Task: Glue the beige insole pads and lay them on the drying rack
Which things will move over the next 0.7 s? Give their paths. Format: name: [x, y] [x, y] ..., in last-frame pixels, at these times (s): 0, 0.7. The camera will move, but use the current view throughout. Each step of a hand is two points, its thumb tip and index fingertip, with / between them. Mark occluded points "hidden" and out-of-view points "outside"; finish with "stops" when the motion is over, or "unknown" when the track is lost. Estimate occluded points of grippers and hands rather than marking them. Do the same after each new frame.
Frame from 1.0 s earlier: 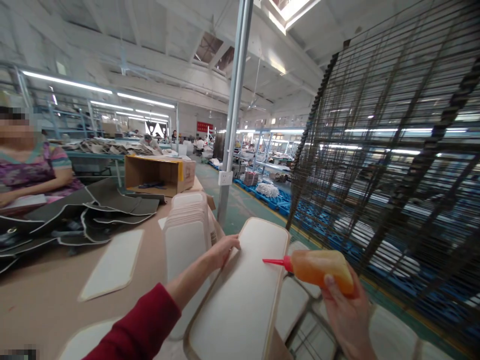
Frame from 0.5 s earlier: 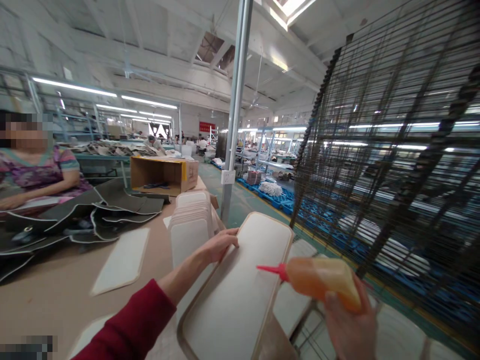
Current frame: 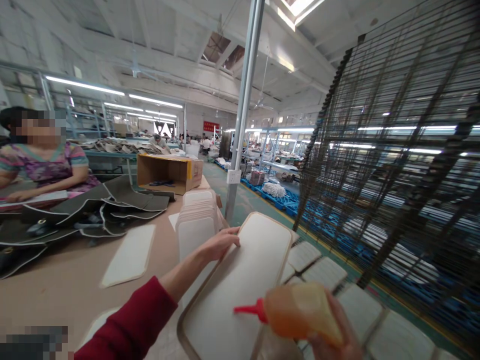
amber glue bottle with red nozzle: [297, 312] [316, 266]
right hand: [312, 315]/[323, 288] [321, 274]/[344, 261]

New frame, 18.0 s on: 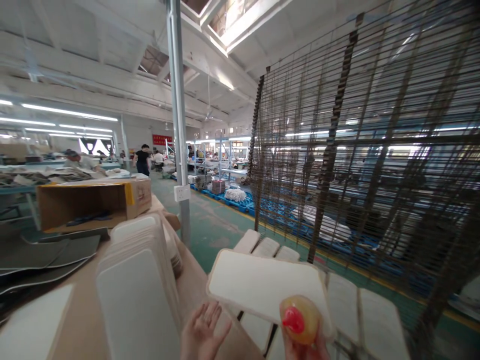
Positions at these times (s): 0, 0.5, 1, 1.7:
amber glue bottle with red nozzle: hidden hidden [382, 331] [375, 307]
beige rounded insole pad: hidden [256, 299] [234, 308] [222, 329]
left hand: [204, 308]/[205, 304] [258, 275]/[257, 264] [244, 275]/[250, 271] [230, 288]/[240, 286]

